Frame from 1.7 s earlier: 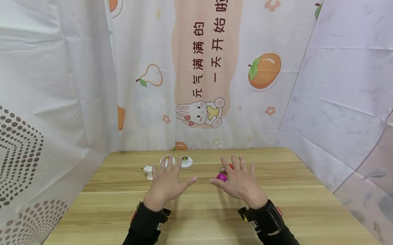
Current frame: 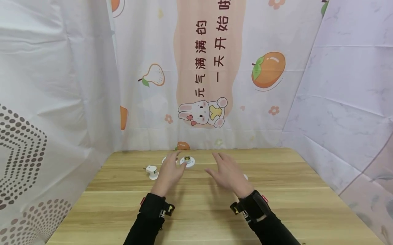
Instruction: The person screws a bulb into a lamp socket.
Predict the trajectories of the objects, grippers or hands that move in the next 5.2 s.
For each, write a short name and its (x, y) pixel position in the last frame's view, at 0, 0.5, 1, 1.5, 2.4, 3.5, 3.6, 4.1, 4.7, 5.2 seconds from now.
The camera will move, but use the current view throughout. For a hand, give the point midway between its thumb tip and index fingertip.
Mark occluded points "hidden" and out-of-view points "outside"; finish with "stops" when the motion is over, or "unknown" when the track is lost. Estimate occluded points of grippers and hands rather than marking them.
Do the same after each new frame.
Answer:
white round lamp socket: (188, 161) (188, 161) (188, 161) (188, 160) (191, 165) (193, 173) (193, 174) (193, 180) (197, 180) (200, 176)
left hand: (187, 157) (188, 155) (187, 156) (188, 158) (194, 168) (195, 182) (196, 182) (196, 188) (198, 187) (202, 182)
right hand: (213, 161) (204, 154) (199, 156) (195, 163) (197, 172) (197, 181) (197, 181) (198, 188) (201, 187) (202, 181)

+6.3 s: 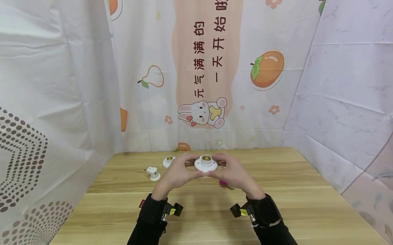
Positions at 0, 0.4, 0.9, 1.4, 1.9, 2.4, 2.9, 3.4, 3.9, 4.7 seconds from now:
white round lamp socket: (206, 163) (207, 159) (206, 155) (202, 155) (186, 152) (181, 150) (180, 150) (181, 150) (183, 152) (187, 154)
white light bulb: (241, 179) (241, 179) (241, 179) (241, 179) (241, 179) (241, 179) (241, 179) (241, 179) (240, 179) (239, 170)
left hand: (208, 166) (207, 160) (206, 154) (202, 150) (186, 144) (180, 142) (179, 142) (181, 143) (182, 143) (188, 145)
right hand: (212, 167) (213, 163) (211, 161) (208, 164) (224, 155) (238, 155) (242, 167) (242, 177) (246, 181) (245, 170)

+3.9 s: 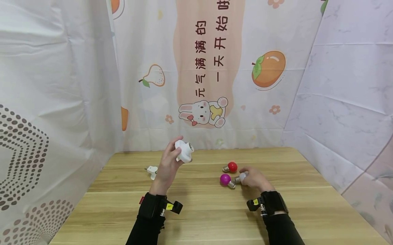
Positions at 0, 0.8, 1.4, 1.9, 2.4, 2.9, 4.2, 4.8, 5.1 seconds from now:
white round lamp socket: (184, 151) (188, 154) (192, 156) (194, 157) (194, 157) (196, 158) (199, 160) stops
white light bulb: (241, 178) (241, 170) (239, 163) (238, 154) (231, 151) (223, 154) (215, 157) stops
left hand: (184, 143) (189, 145) (193, 147) (195, 148) (196, 149) (197, 149) (201, 152) stops
right hand: (246, 180) (246, 170) (242, 163) (241, 154) (235, 151) (226, 154) (218, 158) stops

